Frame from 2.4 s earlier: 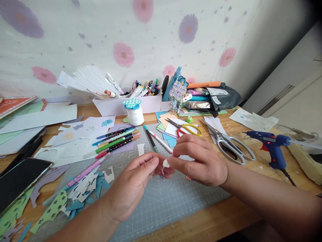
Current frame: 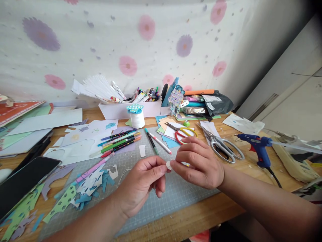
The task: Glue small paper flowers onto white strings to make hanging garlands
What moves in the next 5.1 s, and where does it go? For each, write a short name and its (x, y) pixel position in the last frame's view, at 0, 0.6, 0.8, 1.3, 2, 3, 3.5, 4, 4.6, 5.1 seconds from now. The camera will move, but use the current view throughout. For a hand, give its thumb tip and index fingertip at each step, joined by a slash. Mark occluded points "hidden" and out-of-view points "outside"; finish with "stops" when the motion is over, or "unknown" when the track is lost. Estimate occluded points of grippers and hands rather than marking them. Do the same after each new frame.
white string garland with paper flowers: (168, 165) (162, 160) (159, 157) (157, 156) (153, 153) (154, 157) stops
blue hot glue gun: (258, 145) (258, 145) (259, 141) (262, 135) (203, 155) (204, 166) (208, 168) (208, 169) (208, 170) (211, 164)
left hand: (169, 165)/(167, 174) (163, 161)/(160, 172) (161, 156)/(157, 168) (158, 156)/(154, 168) (152, 154)/(152, 164) (154, 159)/(155, 169) stops
right hand: (177, 166)/(176, 169) (198, 156)/(193, 151) unknown

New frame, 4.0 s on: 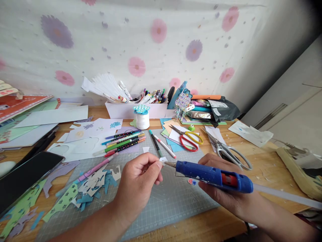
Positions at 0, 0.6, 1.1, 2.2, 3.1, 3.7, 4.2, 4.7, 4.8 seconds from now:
white string garland with paper flowers: (163, 161) (163, 161) (164, 162) (164, 161) (164, 161) (166, 164) (166, 163) (162, 156) (161, 154)
blue hot glue gun: (218, 177) (218, 178) (222, 172) (219, 177) (223, 174) (223, 173) (239, 165) (229, 184) (238, 177)
left hand: (160, 162)/(161, 174) (160, 163)/(161, 175) (161, 162)/(161, 175) (161, 162)/(164, 174) (162, 161)/(163, 173) (164, 165)/(164, 177) (165, 162)/(164, 174) (161, 156)/(160, 166) (160, 155)/(159, 164)
right hand: (201, 183)/(199, 185) (201, 179)/(201, 185) (203, 177)/(203, 180) (203, 179)/(202, 183) (205, 179)/(206, 184) (204, 177)/(205, 181) (213, 171)/(217, 173) (215, 188)/(213, 190) (223, 179)/(221, 178)

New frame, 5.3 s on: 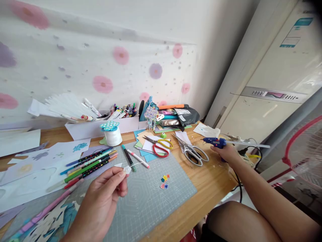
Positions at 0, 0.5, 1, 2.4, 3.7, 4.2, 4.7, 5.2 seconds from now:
white string garland with paper flowers: (127, 170) (127, 175) (135, 181) (138, 185) (139, 186) (140, 188) (141, 192) (142, 194)
blue hot glue gun: (218, 143) (211, 149) stops
left hand: (129, 171)/(124, 185) (127, 175)/(125, 189) (134, 182)/(132, 196) (136, 185)/(135, 197) (138, 187)/(136, 198) (138, 189)/(136, 200) (140, 192)/(137, 203) (140, 194)/(137, 204)
right hand: (210, 147)/(215, 150) (216, 168)/(214, 165) (141, 185)/(136, 176) (154, 167)/(157, 168) (165, 153)/(166, 153) (140, 186)/(145, 188) (139, 190)/(147, 190) (144, 186)/(146, 194)

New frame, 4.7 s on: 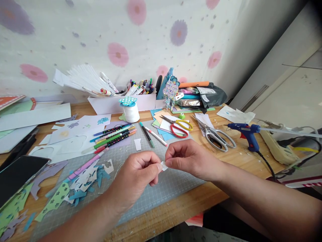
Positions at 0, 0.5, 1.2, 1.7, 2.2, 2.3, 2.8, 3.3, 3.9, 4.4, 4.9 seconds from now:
white string garland with paper flowers: (164, 166) (165, 168) (166, 173) (163, 166) (159, 159) (158, 157) (158, 156) (160, 160) (161, 160) (162, 160) (159, 156)
left hand: (162, 166)/(160, 175) (163, 168)/(161, 177) (164, 172)/(162, 181) (161, 165)/(159, 174) (158, 159)/(157, 167) (157, 156)/(155, 165) (158, 155)/(156, 165) (159, 160)/(158, 170) (160, 160)/(158, 169) (161, 160)/(161, 169) (158, 156)/(158, 166)
right hand: (163, 164)/(170, 166) (168, 161)/(170, 169) (166, 169)/(170, 173) (175, 149)/(179, 153) (177, 148)/(177, 146) (185, 142)/(183, 138) (171, 164)/(165, 151) (161, 159)/(166, 162) (162, 159)/(167, 161) (165, 159)/(168, 161) (171, 151)/(170, 151)

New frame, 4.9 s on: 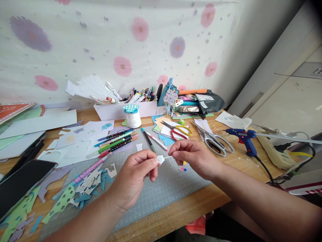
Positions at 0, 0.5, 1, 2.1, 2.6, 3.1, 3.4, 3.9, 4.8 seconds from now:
white string garland with paper flowers: (160, 159) (161, 160) (162, 162) (165, 163) (165, 166) (166, 168) (164, 166) (163, 169) (147, 177)
left hand: (159, 159)/(159, 168) (160, 160)/(158, 170) (161, 162)/(160, 170) (160, 160)/(164, 166) (164, 166)/(165, 170) (165, 169)/(164, 173) (164, 166)/(162, 171) (159, 155)/(166, 164) (139, 183)/(142, 177)
right hand: (171, 154)/(170, 155) (169, 167)/(165, 155) (169, 161)/(166, 162) (176, 161)/(173, 165) (173, 167)/(171, 168) (172, 167)/(171, 168) (172, 163)/(171, 164) (176, 162)/(175, 165) (161, 171)/(164, 171)

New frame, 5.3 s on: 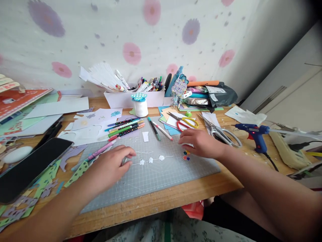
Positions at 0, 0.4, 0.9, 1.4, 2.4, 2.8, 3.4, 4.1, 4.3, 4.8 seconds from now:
white string garland with paper flowers: (151, 160) (151, 160) (152, 159) (151, 159) (160, 139) (155, 132) (154, 131) (161, 150) (161, 156) (161, 156)
left hand: (133, 161)/(137, 159) (158, 145)/(159, 146) (151, 152)/(152, 155) (155, 148)/(159, 151) (153, 138)/(164, 140) (156, 143)/(156, 148) (154, 147)/(146, 158) (156, 150)/(148, 155) (153, 155)/(144, 160) (150, 161)/(138, 166)
right hand: (183, 146)/(180, 148) (190, 153)/(185, 153) (178, 156)/(176, 157) (172, 153)/(173, 155) (174, 108)/(175, 112) (171, 104)/(172, 107) (163, 98)/(162, 102) (183, 138)/(181, 140) (184, 147)/(181, 149) (185, 144)/(182, 147)

